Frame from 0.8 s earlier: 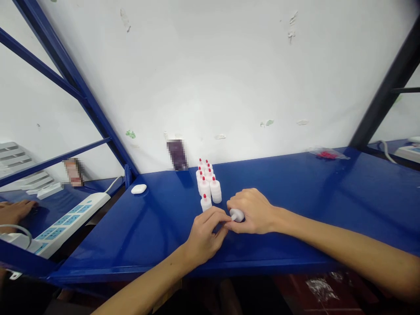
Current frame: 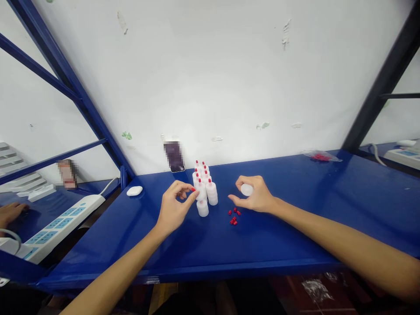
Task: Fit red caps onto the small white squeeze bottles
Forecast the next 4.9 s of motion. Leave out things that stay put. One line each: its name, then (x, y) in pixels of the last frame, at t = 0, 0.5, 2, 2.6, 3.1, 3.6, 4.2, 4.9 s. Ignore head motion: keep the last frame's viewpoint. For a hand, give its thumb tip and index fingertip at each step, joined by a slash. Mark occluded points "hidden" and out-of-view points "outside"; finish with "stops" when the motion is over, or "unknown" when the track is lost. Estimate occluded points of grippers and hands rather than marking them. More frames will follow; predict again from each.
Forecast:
small white squeeze bottle: (247, 189) (239, 187) (233, 206) (235, 209) (238, 197) (235, 189) (236, 187) (235, 210)
left hand: (197, 192)/(196, 191) (220, 233)/(226, 227) (226, 210)/(225, 207) (228, 217)/(230, 216) (201, 189)/(198, 189) (225, 230)/(229, 231) (237, 227)/(238, 226) (227, 217)/(229, 216)
right hand: (230, 196)/(243, 193) (230, 188)/(234, 190) (227, 207)/(230, 210) (223, 214)/(231, 215) (227, 198)/(224, 195) (231, 184)/(229, 191) (230, 188)/(231, 192) (225, 219)/(233, 214)

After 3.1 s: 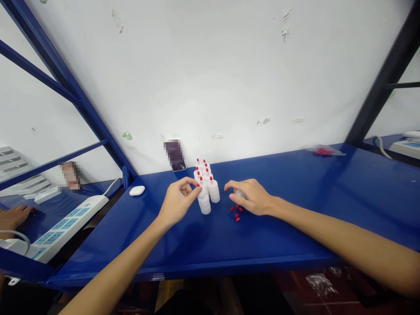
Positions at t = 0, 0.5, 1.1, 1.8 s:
small white squeeze bottle: (240, 194) (236, 186) (238, 184) (237, 207)
left hand: (203, 187)/(199, 187) (227, 227)/(231, 228) (239, 223)/(240, 223) (229, 214)/(231, 213)
right hand: (229, 195)/(225, 192) (232, 181)/(230, 188) (231, 185)/(233, 189) (227, 216)/(235, 210)

